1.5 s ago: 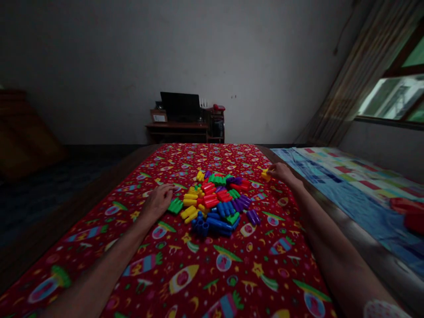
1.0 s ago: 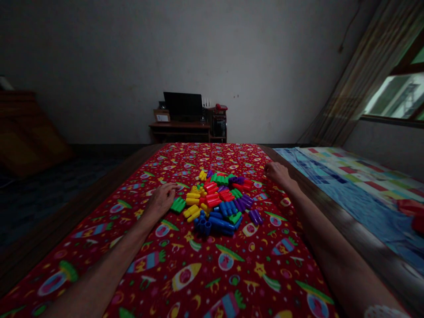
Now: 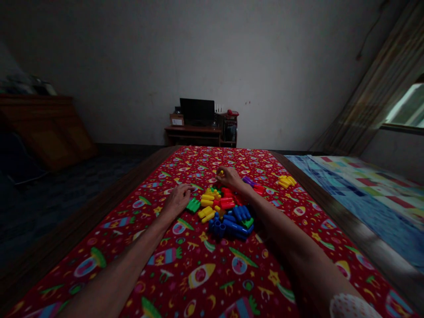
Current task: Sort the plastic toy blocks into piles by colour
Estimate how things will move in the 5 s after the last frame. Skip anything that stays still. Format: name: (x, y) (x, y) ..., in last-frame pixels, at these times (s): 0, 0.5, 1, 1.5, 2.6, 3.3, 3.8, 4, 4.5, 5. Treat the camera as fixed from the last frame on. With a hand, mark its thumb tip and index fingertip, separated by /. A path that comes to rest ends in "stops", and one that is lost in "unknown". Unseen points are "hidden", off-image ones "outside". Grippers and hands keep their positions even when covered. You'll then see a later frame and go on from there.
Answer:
small yellow toy block: (221, 173) (256, 165) hidden hidden hidden hidden hidden hidden hidden hidden
yellow toy block: (210, 193) (210, 193) (210, 193) (210, 193) (210, 193) (212, 193) (272, 167) (278, 174) hidden hidden
yellow two-tube block: (207, 201) (207, 201) (207, 201) (207, 201) (207, 201) (207, 201) (207, 201) (207, 201) (207, 201) (215, 190)
right hand: (216, 179)/(216, 175) (257, 168)/(258, 161) (278, 174)/(276, 172) (261, 147)/(256, 149) (235, 177)/(233, 170) (213, 197)/(205, 194) (271, 168)/(270, 162) (280, 175)/(278, 170) (274, 170)/(270, 168) (207, 207)/(205, 208)

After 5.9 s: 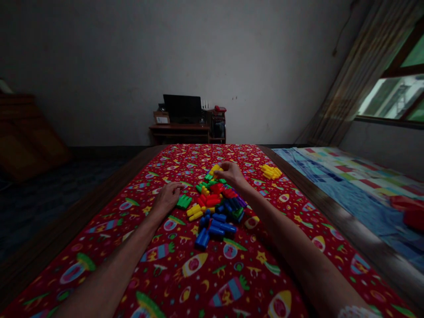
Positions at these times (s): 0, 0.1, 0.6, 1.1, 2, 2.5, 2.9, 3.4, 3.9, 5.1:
yellow two-tube block: (215, 170) (221, 164) (276, 163) hidden hidden hidden hidden hidden hidden hidden
yellow toy block: (205, 191) (205, 191) (205, 191) (205, 191) (221, 163) hidden hidden hidden hidden hidden
yellow two-tube block: (194, 212) (194, 212) (194, 212) (194, 212) (194, 212) (194, 212) (194, 212) (192, 207) (260, 169) hidden
right hand: (214, 172)/(214, 171) (222, 165)/(221, 166) (279, 162)/(278, 162) (279, 160)/(273, 164) (225, 164)/(222, 160) unknown

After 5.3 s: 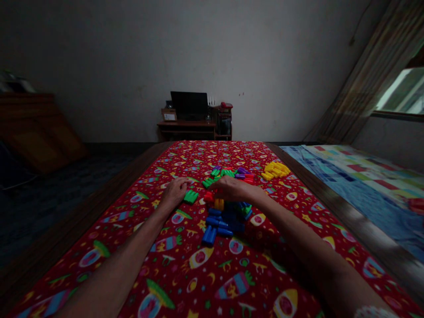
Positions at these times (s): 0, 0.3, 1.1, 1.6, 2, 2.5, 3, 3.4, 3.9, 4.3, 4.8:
yellow toy block: (219, 204) (237, 190) (271, 166) hidden hidden hidden hidden hidden hidden hidden hidden
small yellow toy block: hidden (231, 188) (231, 188) (231, 188) (231, 188) (223, 188) (276, 161) hidden hidden hidden hidden
right hand: (218, 197)/(211, 196) (216, 205)/(210, 207) (275, 169)/(273, 167) (267, 177)/(264, 180) (238, 184)/(238, 187) (228, 188)/(230, 190) (278, 163)/(278, 161) (280, 162)/(279, 159) (235, 172)/(233, 173) (223, 179)/(219, 175) (218, 183)/(216, 177)

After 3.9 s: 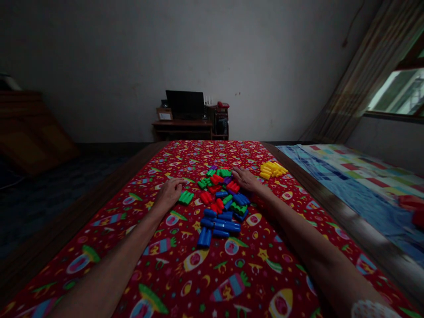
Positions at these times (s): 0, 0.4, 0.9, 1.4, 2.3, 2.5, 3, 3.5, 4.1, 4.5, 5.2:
red toy block: hidden hidden hidden hidden (222, 170) (222, 170) (221, 169) (243, 164) (241, 170) stops
right hand: (231, 172)/(229, 172) (218, 180)/(215, 175) (214, 183)/(212, 177) (224, 174)/(222, 172) (229, 177)/(220, 172) (242, 165)/(237, 163) (223, 173)/(221, 172) (238, 165)/(238, 164) (232, 165)/(233, 167) (241, 164)/(241, 163) (239, 173)/(238, 169)

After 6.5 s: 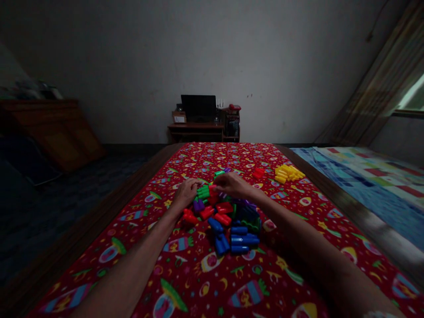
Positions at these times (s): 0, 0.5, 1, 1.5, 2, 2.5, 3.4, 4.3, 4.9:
red toy block: (213, 190) (257, 167) hidden hidden hidden hidden hidden hidden hidden
red two-tube block: (207, 213) (207, 213) (205, 213) (205, 202) (252, 175) hidden hidden hidden hidden
red two-tube block: (225, 208) (225, 208) (225, 208) (225, 208) (225, 208) (224, 209) (246, 173) hidden hidden
red toy block: hidden (214, 199) (214, 199) (214, 199) (214, 199) (214, 199) (214, 199) (216, 209) (246, 178)
right hand: (217, 187)/(217, 188) (253, 168)/(251, 166) (210, 214)/(203, 213) (211, 204)/(210, 203) (254, 172)/(252, 170) (226, 217)/(221, 206) (243, 172)/(244, 174) (229, 178)/(226, 178) (239, 167)/(241, 162)

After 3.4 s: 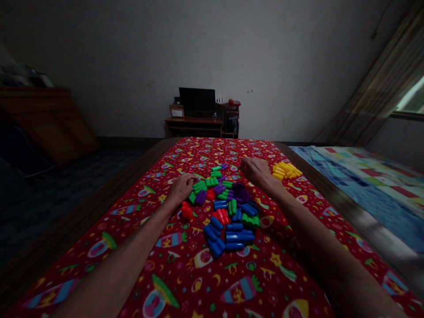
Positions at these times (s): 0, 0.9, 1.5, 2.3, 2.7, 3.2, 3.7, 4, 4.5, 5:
red toy block: (211, 194) (212, 205) (243, 175) hidden hidden hidden hidden hidden hidden hidden
red toy block: (187, 211) (187, 211) (187, 211) (187, 211) (187, 211) (187, 211) (187, 211) (187, 211) (180, 213) (260, 160)
left hand: (191, 181)/(199, 181) (191, 181)/(198, 181) (191, 181)/(199, 180) (192, 180)/(199, 180) (200, 180)/(207, 182) (201, 181)/(206, 185) (200, 180)/(206, 185) stops
right hand: (240, 168)/(241, 170) (226, 174)/(223, 174) (237, 163)/(239, 158) (211, 180)/(209, 179) (214, 183)/(212, 186) (214, 173)/(211, 174) (242, 161)/(244, 163) (246, 155)/(250, 164) (186, 214)/(179, 210) (263, 160)/(256, 157)

